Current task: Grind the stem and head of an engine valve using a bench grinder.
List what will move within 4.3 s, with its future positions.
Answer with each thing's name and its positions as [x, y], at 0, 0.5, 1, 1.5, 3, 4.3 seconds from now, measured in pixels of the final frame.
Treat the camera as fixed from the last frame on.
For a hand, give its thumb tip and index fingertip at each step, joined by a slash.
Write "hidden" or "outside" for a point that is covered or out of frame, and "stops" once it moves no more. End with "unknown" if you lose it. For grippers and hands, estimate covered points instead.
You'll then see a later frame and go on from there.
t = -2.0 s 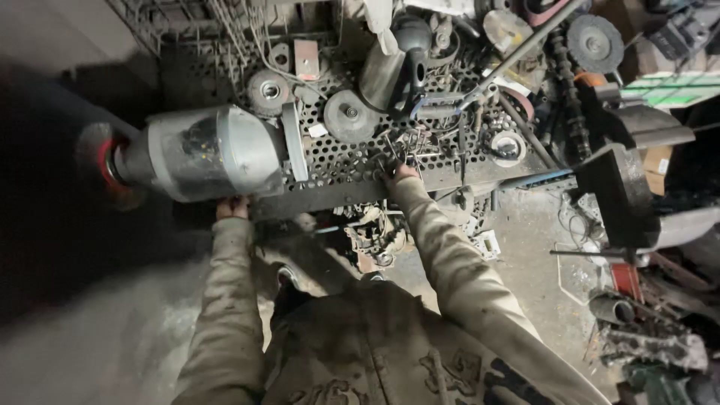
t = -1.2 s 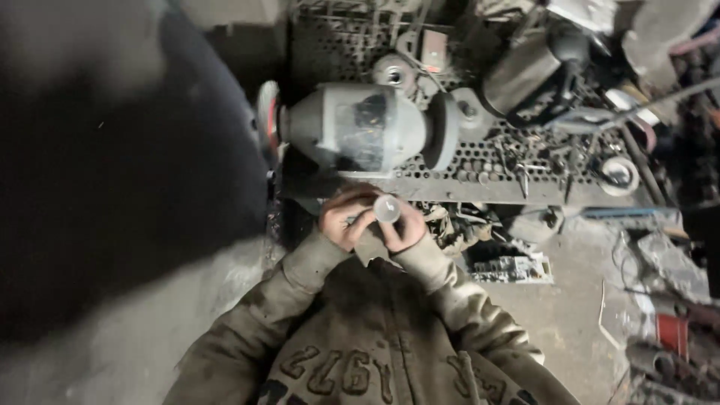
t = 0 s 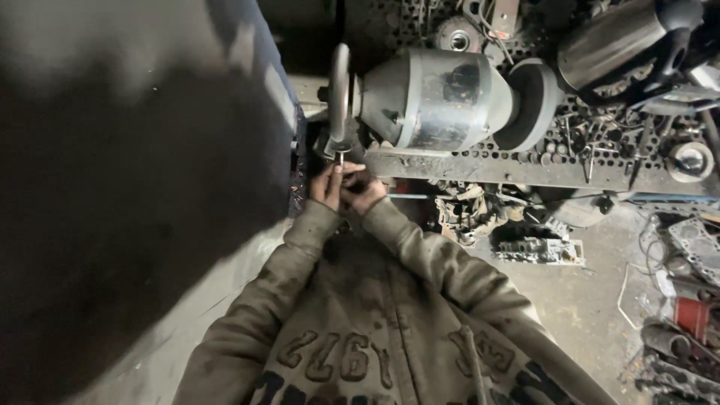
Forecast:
steel engine valve with wider head: [341, 159] [328, 151] [328, 152] [326, 151] [342, 158] [342, 148]
left hand: [339, 167]/[356, 168] [324, 154]/[338, 154] [328, 159]/[331, 155] [325, 158]/[333, 156] [343, 162]/[343, 149] [337, 150]/[345, 141]
right hand: [339, 192]/[348, 187] [328, 182]/[334, 178] [328, 181]/[325, 175] [328, 180]/[328, 174] [352, 183]/[340, 186] [358, 165]/[354, 154]

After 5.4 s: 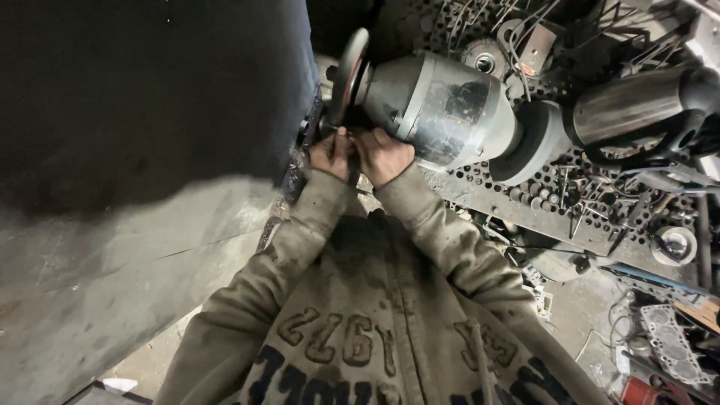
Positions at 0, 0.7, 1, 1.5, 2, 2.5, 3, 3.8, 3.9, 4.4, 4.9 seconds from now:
left hand: [341, 131]/[353, 142] [341, 133]/[351, 145] [340, 134]/[351, 144] [344, 129]/[348, 144] [346, 141]/[354, 140] [340, 131]/[346, 140] [344, 136]/[348, 142] [356, 166]/[351, 142] [347, 156]/[345, 162] [335, 126]/[332, 112] [329, 131]/[323, 119]
right hand: [356, 141]/[358, 139] [352, 138]/[367, 147] [357, 149]/[371, 150] [372, 145]/[373, 136] [379, 160]/[380, 141] [366, 151]/[367, 138] [365, 146]/[377, 146] [361, 153]/[361, 164] [361, 158]/[357, 171] [358, 141]/[351, 145] [362, 132]/[353, 148]

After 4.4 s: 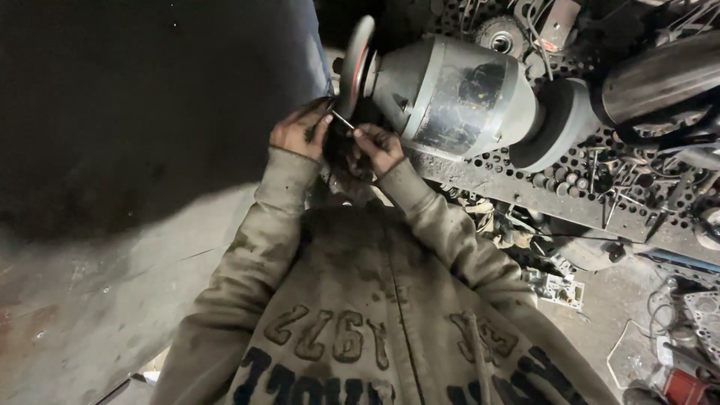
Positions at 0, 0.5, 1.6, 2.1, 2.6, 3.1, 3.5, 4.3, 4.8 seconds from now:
steel engine valve with wider head: [343, 120] [341, 119] [337, 119] [341, 123] [346, 125] [346, 127] [349, 128] stops
left hand: [329, 118]/[326, 103] [324, 122]/[319, 111] [323, 121]/[319, 108] [325, 126]/[320, 115] [332, 132]/[328, 121] [327, 132]/[328, 124] [332, 137]/[328, 126] [333, 130]/[334, 126] [332, 128]/[330, 122]
right hand: [357, 132]/[350, 136] [361, 122]/[353, 140] [355, 126]/[348, 132] [366, 116]/[353, 138] [367, 116]/[360, 137] [366, 121]/[358, 137] [367, 122]/[360, 135] [378, 120]/[370, 143] [377, 127]/[369, 146]

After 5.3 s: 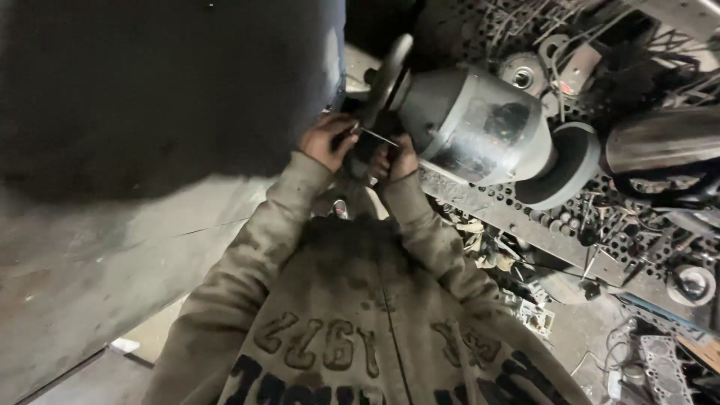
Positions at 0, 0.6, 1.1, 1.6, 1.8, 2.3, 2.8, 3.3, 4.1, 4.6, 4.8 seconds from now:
steel engine valve with wider head: [374, 134] [478, 135] [541, 154] [545, 157] [547, 160] [547, 166] [561, 214] [640, 297] [415, 132] [406, 129] [409, 131]
left hand: [352, 135]/[349, 120] [484, 117]/[498, 109] [553, 148]/[561, 131] [556, 151]/[566, 134] [558, 152]/[567, 138] [564, 156]/[573, 143] [578, 185]/[587, 171] [658, 270]/[665, 258] [406, 133]/[414, 145] [402, 133]/[411, 138] [403, 132]/[413, 137]
right hand: [398, 134]/[388, 154] [472, 150]/[441, 155] [530, 174]/[505, 150] [525, 178]/[508, 159] [521, 179]/[512, 167] [544, 181]/[522, 170] [560, 224]/[540, 213] [643, 309]/[610, 288] [436, 151]/[429, 135] [420, 145]/[417, 138] [423, 147]/[417, 137]

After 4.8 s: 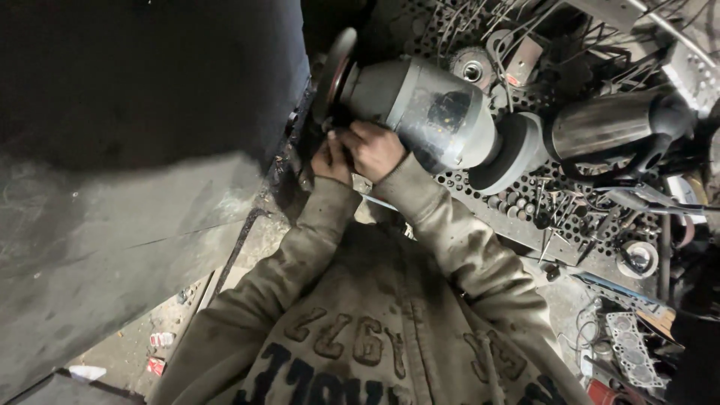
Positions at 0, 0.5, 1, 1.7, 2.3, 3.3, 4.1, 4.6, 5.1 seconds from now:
steel engine valve with wider head: [336, 132] [334, 132] [323, 133] [329, 136] [361, 139] [543, 206] [524, 186] stops
steel engine valve with smaller head: hidden hidden hidden hidden hidden hidden [565, 242] [566, 257] [474, 235]
left hand: [332, 133]/[346, 138] [331, 134]/[345, 139] [328, 141]/[331, 140] [338, 142]/[336, 141] [377, 157]/[370, 149] [480, 257]/[478, 250] [488, 269]/[485, 260] [482, 272]/[483, 264] [485, 253]/[499, 219]
right hand: [349, 148]/[341, 138] [351, 144]/[349, 136] [349, 145]/[346, 139] [348, 138]/[356, 136] [382, 175]/[384, 177] [547, 203]/[554, 202] [551, 247]/[565, 234] [562, 247]/[579, 248] [467, 237]/[477, 228]

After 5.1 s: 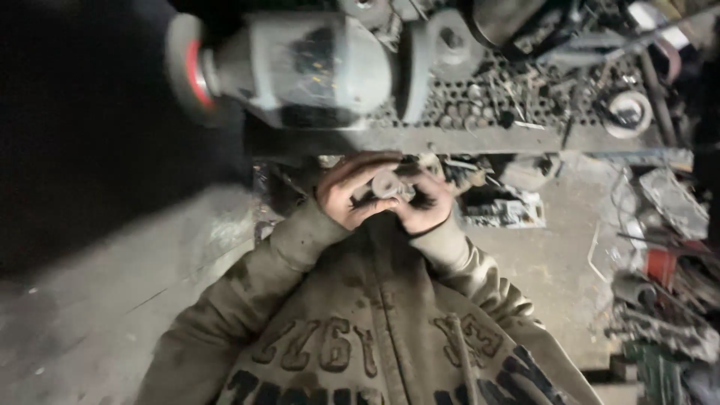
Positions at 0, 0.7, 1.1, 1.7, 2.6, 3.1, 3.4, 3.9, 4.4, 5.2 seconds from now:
steel engine valve with smaller head: [386, 186] [209, 133] [206, 137] [210, 133] stops
left hand: [396, 202]/[393, 161] [197, 137]/[211, 134] [199, 142]/[209, 138] [204, 142]/[205, 135] [207, 140]/[204, 139] [205, 139]/[199, 136] [206, 139]/[200, 138] [206, 140]/[198, 140] [205, 140]/[197, 138] [204, 138]/[204, 133]
right hand: [387, 189]/[395, 175] [219, 169]/[219, 160] [217, 167]/[210, 156] [220, 163]/[216, 155] [218, 162]/[212, 150] [216, 161]/[211, 153] [211, 159]/[209, 154] [216, 163]/[206, 151] [213, 162]/[205, 152] [215, 161]/[208, 147]

